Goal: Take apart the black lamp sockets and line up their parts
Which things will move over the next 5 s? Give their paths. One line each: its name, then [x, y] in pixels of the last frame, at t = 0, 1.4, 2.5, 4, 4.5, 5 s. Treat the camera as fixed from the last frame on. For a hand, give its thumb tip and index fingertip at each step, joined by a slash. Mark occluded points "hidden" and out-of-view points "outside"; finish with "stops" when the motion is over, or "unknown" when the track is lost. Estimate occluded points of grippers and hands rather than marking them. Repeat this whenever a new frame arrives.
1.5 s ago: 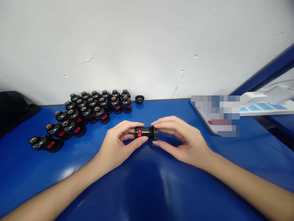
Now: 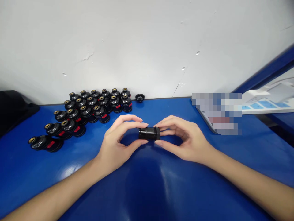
left hand: [145, 140]/[146, 126] [147, 141]/[141, 117] [143, 135]/[142, 119] [147, 142]/[141, 120] [148, 143]/[141, 120] [149, 146]/[141, 119]

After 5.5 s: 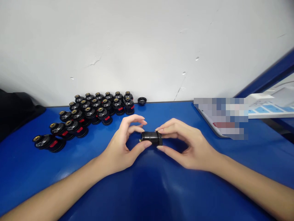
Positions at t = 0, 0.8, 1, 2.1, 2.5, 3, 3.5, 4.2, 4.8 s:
left hand: [148, 141]/[144, 120] [148, 143]/[143, 119] [153, 151]/[146, 120] [147, 135]/[139, 117] [151, 145]/[141, 117] [144, 133]/[139, 116] [147, 138]/[139, 116] [152, 148]/[141, 117] [154, 149]/[147, 120]

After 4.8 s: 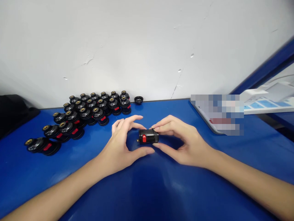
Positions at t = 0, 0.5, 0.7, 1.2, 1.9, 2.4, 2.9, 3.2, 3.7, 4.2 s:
black lamp socket with red switch: [148, 136] [148, 136] [148, 137] [145, 133] [147, 137] [148, 140] [148, 140] [148, 140] [148, 140] [151, 130]
black domed socket cap: [138, 99] [138, 99] [138, 99] [138, 99] [138, 99] [137, 100] [145, 109] [137, 117] [132, 118] [131, 123]
left hand: [151, 149]/[143, 119] [148, 142]/[144, 123] [146, 142]/[144, 126] [143, 138]/[138, 118] [146, 144]/[144, 128] [139, 147]/[148, 127] [134, 128]/[134, 118] [136, 125]/[133, 114] [131, 120]/[129, 118] [130, 120]/[130, 123]
right hand: [157, 144]/[155, 135] [158, 144]/[155, 135] [157, 145]/[154, 133] [155, 144]/[151, 131] [159, 132]/[149, 127] [144, 112]/[137, 107] [150, 116]/[143, 111] [146, 122]/[139, 116] [159, 131]/[150, 125] [151, 139]/[148, 128]

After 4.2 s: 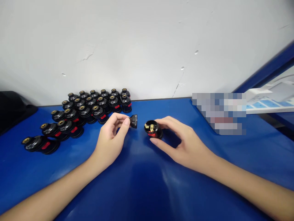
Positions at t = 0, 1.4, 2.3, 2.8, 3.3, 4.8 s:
black lamp socket with red switch: [153, 130] [150, 132] [150, 133] [149, 133] [149, 134] [146, 121]
black domed socket cap: [133, 122] [138, 131] [138, 133] [138, 133] [138, 135] [145, 116]
left hand: [130, 118]/[131, 122] [142, 134]/[143, 128] [147, 144]/[140, 119] [147, 145]/[140, 119] [147, 144]/[139, 121] [139, 133]/[138, 114]
right hand: [152, 138]/[150, 127] [154, 140]/[151, 125] [154, 139]/[153, 128] [153, 140]/[152, 128] [154, 140]/[152, 129] [166, 131]/[147, 116]

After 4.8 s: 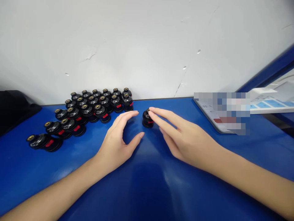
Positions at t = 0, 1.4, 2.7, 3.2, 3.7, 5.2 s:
black lamp socket with red switch: [148, 120] [136, 100] [143, 98] hidden hidden hidden
black domed socket cap: [147, 114] hidden [143, 91] hidden hidden hidden
bunch of black lamp sockets: [85, 114] [85, 114] [94, 112] [98, 112] [100, 112] [106, 112]
left hand: [140, 132]/[139, 113] [48, 92]/[59, 91] [81, 101]/[80, 95] [88, 100]/[84, 95] [91, 98]/[86, 94] [106, 135]/[84, 109]
right hand: [167, 130]/[149, 115] [134, 110]/[130, 88] [136, 104]/[127, 93] [137, 106]/[130, 91] [130, 107]/[128, 90] [134, 108]/[132, 90]

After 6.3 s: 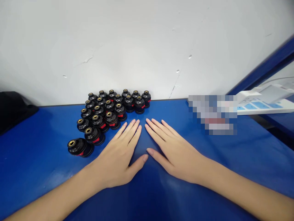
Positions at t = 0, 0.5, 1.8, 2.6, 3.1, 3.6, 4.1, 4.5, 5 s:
black lamp socket with red switch: [146, 100] [146, 100] [151, 122] [153, 129] [145, 136] [145, 138] [144, 138] stops
black domed socket cap: [146, 95] [146, 95] [152, 117] [144, 125] [136, 136] [136, 138] [136, 137] stops
right hand: [149, 150]/[144, 127] [148, 149]/[144, 127] [158, 126]/[150, 118] [153, 136]/[149, 117] [151, 143]/[150, 131] [150, 146]/[148, 136] [151, 144]/[147, 128] [149, 142]/[147, 128] [148, 142]/[147, 125]

